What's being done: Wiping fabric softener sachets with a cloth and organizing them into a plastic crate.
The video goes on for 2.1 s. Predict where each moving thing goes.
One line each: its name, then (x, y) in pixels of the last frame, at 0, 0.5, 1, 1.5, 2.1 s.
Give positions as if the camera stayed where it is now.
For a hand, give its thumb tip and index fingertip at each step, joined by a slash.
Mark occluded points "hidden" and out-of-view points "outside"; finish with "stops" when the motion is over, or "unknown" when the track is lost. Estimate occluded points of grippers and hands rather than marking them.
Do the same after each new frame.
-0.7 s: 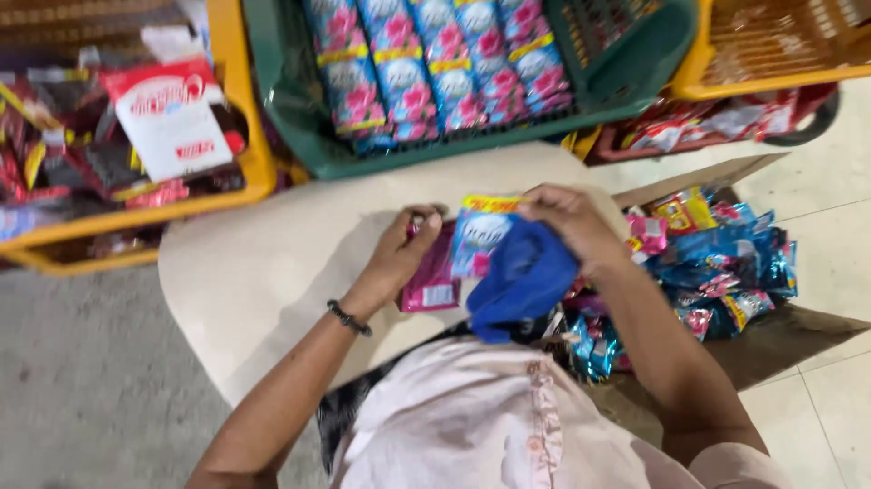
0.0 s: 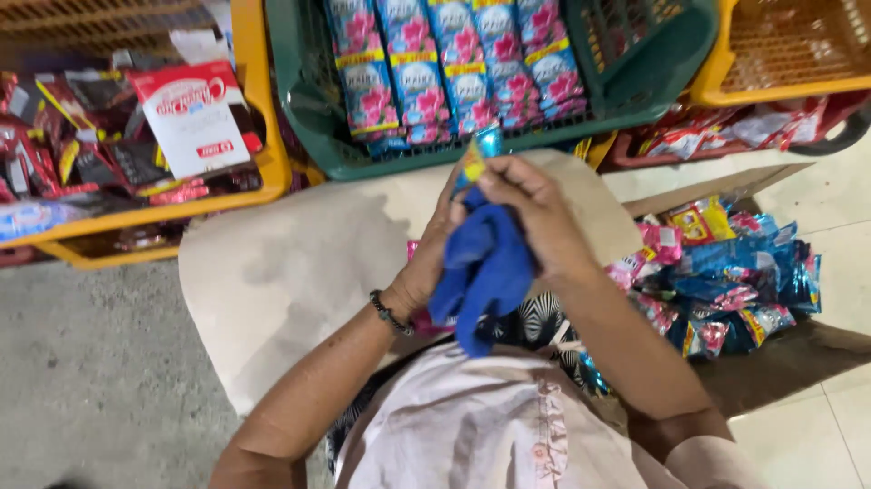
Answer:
blue cloth: (483, 268) (552, 156) (449, 172) (439, 189) (489, 251)
left hand: (471, 223)/(472, 167) (420, 158)/(478, 155) (375, 160)/(456, 147) (411, 154)/(444, 126) (450, 157)/(463, 146)
right hand: (485, 178)/(473, 178) (628, 57)/(614, 60) (418, 209)/(414, 182) (416, 224)/(434, 176) (494, 172)/(501, 144)

